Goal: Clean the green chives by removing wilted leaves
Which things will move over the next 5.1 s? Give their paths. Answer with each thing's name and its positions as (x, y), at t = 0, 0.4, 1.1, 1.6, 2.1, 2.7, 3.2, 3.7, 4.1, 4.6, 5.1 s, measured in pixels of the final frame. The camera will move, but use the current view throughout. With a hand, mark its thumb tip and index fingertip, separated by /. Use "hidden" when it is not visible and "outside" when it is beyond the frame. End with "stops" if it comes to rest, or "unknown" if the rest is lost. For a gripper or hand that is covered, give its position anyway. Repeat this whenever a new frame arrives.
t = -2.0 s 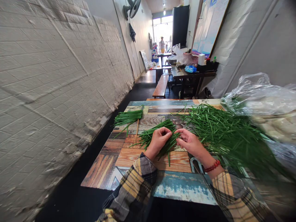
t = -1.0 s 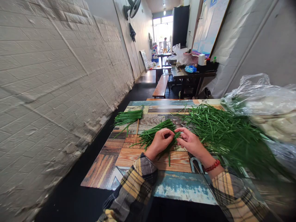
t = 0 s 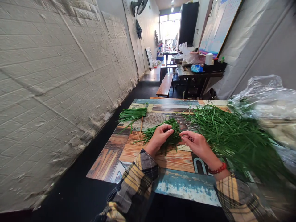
small bunch of green chives: (172, 139) (170, 141) (170, 142) (173, 143) (177, 139) (183, 136) (186, 143) (208, 197) (178, 172) (180, 149) (180, 149)
left hand: (176, 131)/(174, 130) (176, 131)/(175, 131) (177, 128)/(178, 134) (179, 129)/(179, 138) (182, 133)/(180, 141) (185, 144)/(181, 148) (155, 150)/(156, 151) (146, 157)/(147, 154) (155, 158)/(157, 159) (179, 139)/(177, 138) (181, 128)/(178, 130)
right hand: (182, 138)/(179, 137) (186, 135)/(182, 133) (186, 135)/(182, 134) (185, 136)/(181, 135) (185, 135)/(184, 131) (191, 130)/(190, 132) (204, 127)/(201, 128) (215, 157)/(204, 153) (182, 151)/(182, 152) (189, 138)/(189, 141) (188, 137)/(185, 139)

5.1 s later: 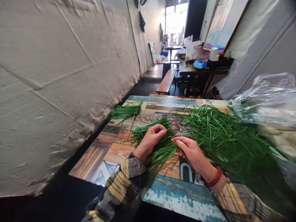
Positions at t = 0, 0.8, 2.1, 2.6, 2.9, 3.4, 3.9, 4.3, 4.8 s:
left hand: (169, 131)/(166, 133) (167, 132)/(165, 135) (171, 138)/(172, 140) (174, 138)/(174, 145) (172, 141)/(172, 138) (169, 137)/(170, 140) (171, 136)/(170, 138) stops
right hand: (175, 141)/(173, 143) (173, 141)/(172, 143) (177, 140)/(174, 138) (177, 140)/(173, 139) (177, 139)/(173, 138) (176, 139)/(173, 137) stops

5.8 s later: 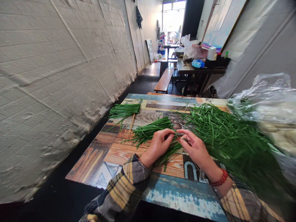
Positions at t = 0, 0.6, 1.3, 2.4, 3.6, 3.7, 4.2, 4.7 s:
left hand: (173, 136)/(177, 136) (173, 137)/(176, 139) (165, 129)/(168, 130) (173, 133)/(170, 135) (174, 136)/(173, 137) (174, 135)/(173, 137) (173, 136)/(174, 138) (174, 137)/(175, 139)

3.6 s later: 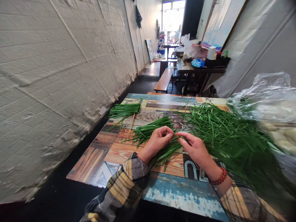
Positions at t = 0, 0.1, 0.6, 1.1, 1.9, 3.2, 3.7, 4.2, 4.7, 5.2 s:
left hand: (174, 135)/(173, 136) (174, 135)/(173, 136) (173, 135)/(174, 137) (174, 136)/(175, 139) (167, 137)/(168, 137) (173, 136)/(173, 138) (172, 136)/(175, 138) (172, 137)/(176, 138) (174, 141)/(178, 142) (169, 136)/(171, 134)
right hand: (179, 140)/(175, 136) (179, 140)/(175, 136) (179, 140)/(175, 137) (179, 139)/(176, 132) (179, 139)/(177, 139) (178, 140)/(174, 137) (179, 140)/(174, 137) (179, 140)/(177, 130) (179, 139)/(176, 135) (178, 140)/(175, 138)

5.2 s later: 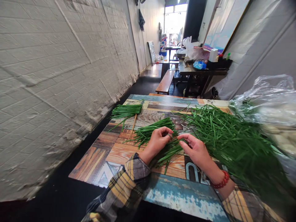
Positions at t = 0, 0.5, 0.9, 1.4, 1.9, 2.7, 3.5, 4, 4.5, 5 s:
small bunch of green chives: (171, 151) (171, 151) (172, 151) (172, 151) (172, 151) (172, 152) (172, 152) (172, 153) (168, 169) (171, 157)
left hand: (170, 137)/(173, 135) (173, 141)/(176, 138) (173, 138)/(174, 139) (172, 139)/(175, 138) (170, 139)/(174, 138) (171, 140)/(175, 140) (179, 138)/(181, 138) (180, 145)/(178, 149) (173, 144)/(173, 145) (170, 137)/(172, 140)
right hand: (180, 142)/(177, 140) (180, 141)/(177, 135) (181, 141)/(177, 134) (180, 142)/(176, 133) (180, 142)/(177, 133) (180, 141)/(177, 134) (181, 141)/(179, 137) (183, 138)/(181, 137) (176, 154)/(176, 155) (179, 143)/(179, 145)

